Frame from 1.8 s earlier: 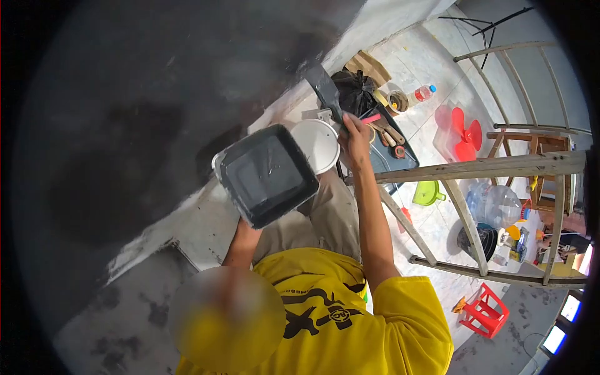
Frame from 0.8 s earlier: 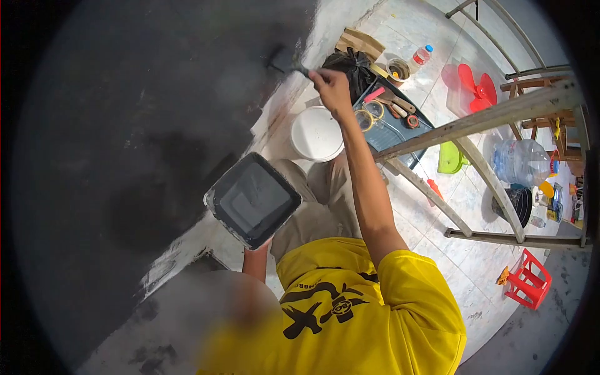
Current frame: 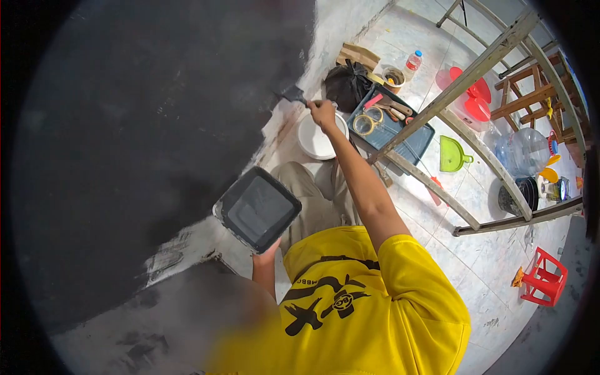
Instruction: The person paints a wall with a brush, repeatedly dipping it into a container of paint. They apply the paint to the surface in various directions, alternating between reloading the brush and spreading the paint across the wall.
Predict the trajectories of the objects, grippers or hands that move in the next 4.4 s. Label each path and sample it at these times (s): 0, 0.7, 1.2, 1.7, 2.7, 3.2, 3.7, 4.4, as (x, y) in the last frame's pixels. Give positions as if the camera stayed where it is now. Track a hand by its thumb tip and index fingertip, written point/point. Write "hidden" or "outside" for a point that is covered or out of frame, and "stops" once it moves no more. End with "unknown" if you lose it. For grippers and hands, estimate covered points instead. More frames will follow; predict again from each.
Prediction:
wide dark paintbrush: (299, 97) (319, 63) (331, 46) (310, 179) (322, 51) (323, 69) (335, 63) (335, 61)
square dark paint container: (258, 210) (263, 203) (268, 188) hidden hidden hidden hidden hidden
left hand: (250, 217)/(264, 204) (252, 203)/(269, 190) (253, 196)/(273, 182) unknown
right hand: (306, 99)/(310, 104) (329, 67)/(333, 76) (350, 57)/(349, 68) (332, 173)/(342, 172) (333, 51)/(336, 59) (332, 72)/(336, 79) (345, 65)/(350, 69) (344, 63)/(350, 68)

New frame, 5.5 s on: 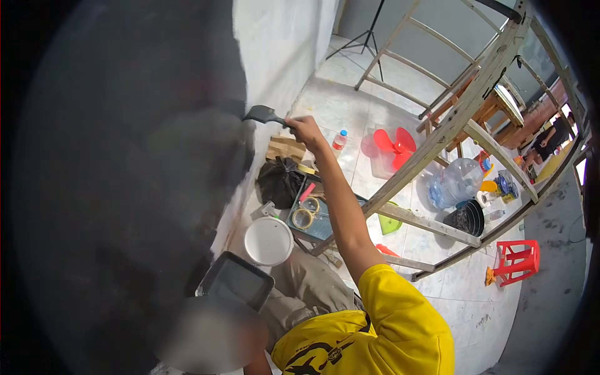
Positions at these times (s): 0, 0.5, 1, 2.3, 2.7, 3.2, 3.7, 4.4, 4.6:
wide dark paintbrush: (269, 115) (264, 114) (261, 149) (223, 222) (256, 252) (286, 306) (282, 303) (255, 264) (241, 244)
right hand: (286, 120)/(285, 130) (283, 125)/(282, 133) (272, 150)/(274, 157) (238, 229)/(241, 238) (271, 253)/(275, 259) (307, 304)/(310, 300) (300, 301)/(300, 295) (274, 261)/(275, 261) (259, 247)/(259, 253)

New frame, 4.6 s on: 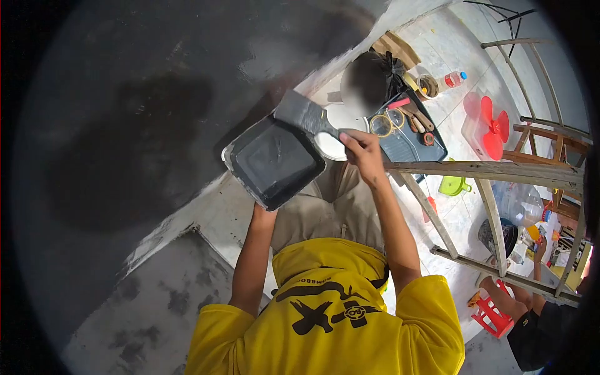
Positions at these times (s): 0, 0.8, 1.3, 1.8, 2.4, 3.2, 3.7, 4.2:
wide dark paintbrush: (321, 123) (294, 120) (311, 91) (326, 70) (291, 236) (245, 151) (188, 147) (216, 124)
square dark paint container: hidden hidden hidden hidden hidden (230, 227) (228, 252) (243, 276)
right hand: (341, 136)/(338, 143) (309, 130)/(307, 135) (328, 107)/(325, 115) (356, 89)/(351, 98) (313, 241)/(321, 233) (265, 162)/(270, 168) (231, 175)/(238, 177) (228, 131)/(227, 140)

